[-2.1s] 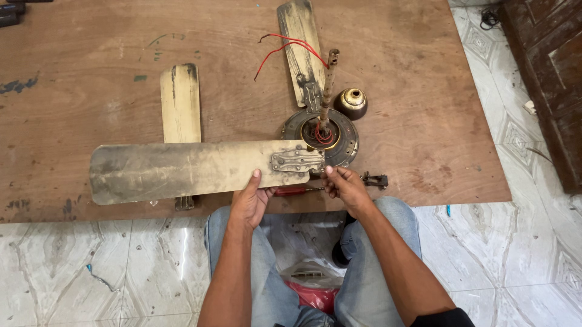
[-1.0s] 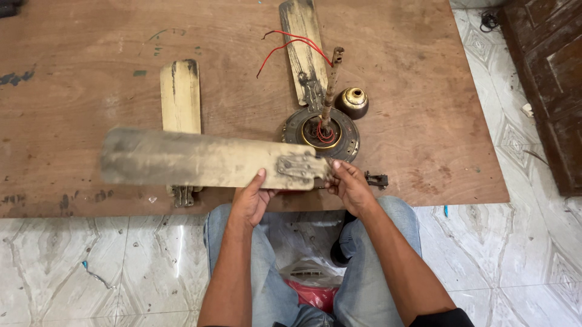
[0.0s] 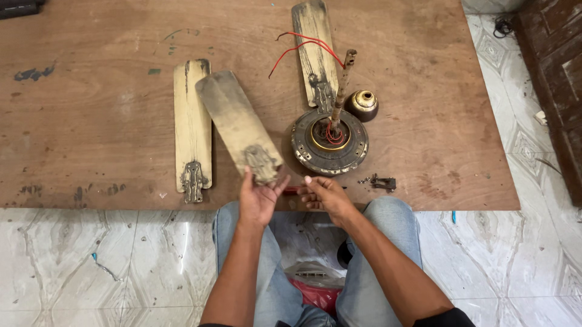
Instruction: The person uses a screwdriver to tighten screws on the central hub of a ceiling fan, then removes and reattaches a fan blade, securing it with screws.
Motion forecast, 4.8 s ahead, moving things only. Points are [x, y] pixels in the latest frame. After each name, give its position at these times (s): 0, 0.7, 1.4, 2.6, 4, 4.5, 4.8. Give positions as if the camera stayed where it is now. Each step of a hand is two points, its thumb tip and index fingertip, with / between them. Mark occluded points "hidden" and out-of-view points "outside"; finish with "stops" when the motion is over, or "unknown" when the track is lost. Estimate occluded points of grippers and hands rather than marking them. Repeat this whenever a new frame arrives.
worn cream fan blade: [238, 127] [201, 132] [209, 120] stops
cream fan blade with black streaks: [316, 55] [316, 55] [316, 55] [303, 43] [226, 116] [227, 119] [222, 134]
ceiling fan motor hub with downrod and red wires: [330, 140] [330, 140] [330, 140] [326, 127] stops
left hand: [247, 168]/[262, 160] [178, 188]/[194, 180] [261, 141]/[256, 136] [306, 150]/[295, 140] [319, 174]/[305, 177] [273, 149]/[275, 153] [277, 154]/[281, 160]
right hand: [309, 178]/[303, 185] [321, 179]/[316, 184] [334, 153]/[341, 145] [334, 130]/[337, 124] [338, 131]/[341, 124] stops

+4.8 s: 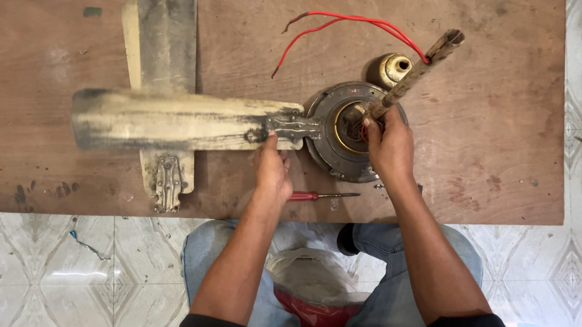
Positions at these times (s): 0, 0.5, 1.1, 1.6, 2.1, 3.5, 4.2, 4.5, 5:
cream fan blade with black streaks: [191, 122] [197, 163] [196, 166] [196, 166] [188, 174] [192, 162] stops
ceiling fan motor hub with downrod and red wires: [356, 131] [360, 127] [358, 130] [365, 143] [365, 143] [359, 123] [343, 130] stops
red-handled screwdriver: [314, 195] [314, 195] [318, 192] [311, 213] [402, 137] [428, 93] [342, 108] [336, 106] [330, 109]
left hand: [273, 132]/[278, 134] [285, 151]/[288, 156] [309, 185]/[308, 182] [310, 209]/[303, 199] [302, 133]/[305, 127] [293, 151]/[282, 135] [333, 138]/[334, 105] [337, 125]/[339, 104] [332, 128]/[335, 111]
right hand: [369, 119]/[376, 109] [368, 116]/[375, 104] [364, 128]/[379, 110] [336, 204]/[328, 176] [379, 133]/[383, 126] [392, 87]/[415, 83] [345, 111]/[352, 89] [336, 115]/[346, 88] [331, 123]/[340, 94]

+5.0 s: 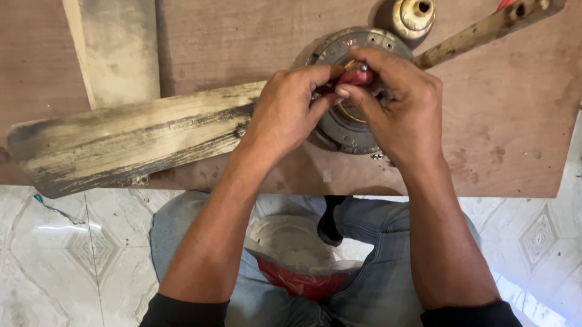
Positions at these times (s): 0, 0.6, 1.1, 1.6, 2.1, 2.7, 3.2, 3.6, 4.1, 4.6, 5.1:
red-handled screwdriver: [351, 78] [351, 76] [355, 74] [355, 81] [356, 80] [356, 80] [356, 80] [352, 76] [349, 73] [348, 69] [347, 64]
left hand: [340, 97]/[345, 74] [342, 91]/[348, 66] [344, 90]/[349, 61] [337, 93]/[350, 62] [340, 93]/[352, 64] [340, 94]/[350, 66] [341, 95]/[351, 67] [344, 90]/[349, 65] [337, 84]/[346, 54] [341, 83]/[343, 50] [339, 81]/[343, 58]
right hand: [340, 90]/[356, 52] [340, 86]/[357, 55] [341, 80]/[362, 63] [334, 86]/[363, 80] [337, 84]/[365, 77] [335, 86]/[366, 78] [334, 86]/[364, 77] [339, 83]/[360, 67] [340, 84]/[357, 60] [339, 80]/[355, 58] [339, 63]/[357, 52]

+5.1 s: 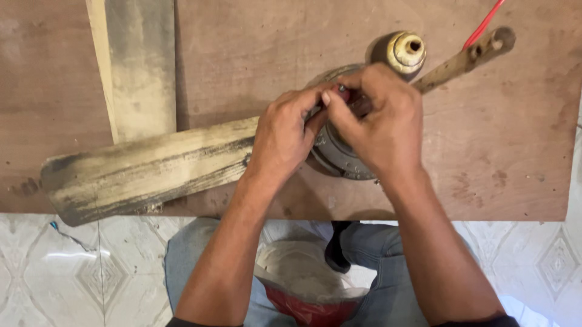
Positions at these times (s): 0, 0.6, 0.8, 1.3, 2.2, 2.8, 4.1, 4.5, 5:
left hand: [332, 108]/[334, 88] [337, 120]/[340, 90] [336, 117]/[344, 89] [335, 116]/[341, 90] [338, 117]/[342, 90] [338, 114]/[343, 84] [337, 117]/[337, 93] stops
right hand: [330, 93]/[346, 85] [334, 104]/[353, 86] [335, 107]/[352, 85] [332, 103]/[347, 85] [332, 102]/[352, 87] [332, 98]/[348, 85] [333, 106]/[341, 82] stops

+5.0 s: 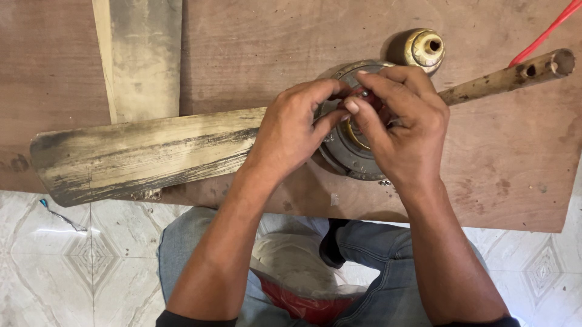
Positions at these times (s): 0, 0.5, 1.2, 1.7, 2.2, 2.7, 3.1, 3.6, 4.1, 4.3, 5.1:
left hand: [346, 115]/[348, 88] [348, 108]/[343, 86] [353, 113]/[351, 85] [351, 113]/[354, 85] [351, 114]/[353, 89] [351, 110]/[354, 80] [354, 112]/[355, 80] [352, 113]/[349, 91] [352, 113]/[355, 84] [353, 114]/[355, 83] [352, 116]/[357, 79]
right hand: [350, 100]/[361, 76] [350, 99]/[366, 88] [354, 101]/[360, 82] [354, 101]/[361, 89] stops

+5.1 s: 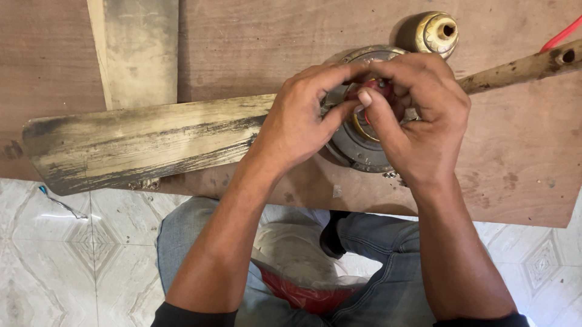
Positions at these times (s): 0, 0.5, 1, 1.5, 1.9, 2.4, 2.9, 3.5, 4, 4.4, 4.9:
red-handled screwdriver: [367, 87] [369, 88] [367, 88] [365, 89] [365, 89] [369, 92] [363, 100] stops
left hand: [361, 106]/[367, 66] [362, 104]/[368, 71] [361, 106]/[366, 73] [359, 105]/[363, 76] [360, 104]/[367, 73] [362, 110]/[369, 84] [367, 119]/[363, 98] [367, 119]/[359, 94] stops
right hand: [367, 89]/[376, 73] [366, 87]/[382, 72] [365, 90]/[376, 77] [369, 93]/[380, 74] [370, 92]/[379, 73] [371, 98]/[385, 75] [374, 100]/[371, 77] [373, 99]/[365, 77] stops

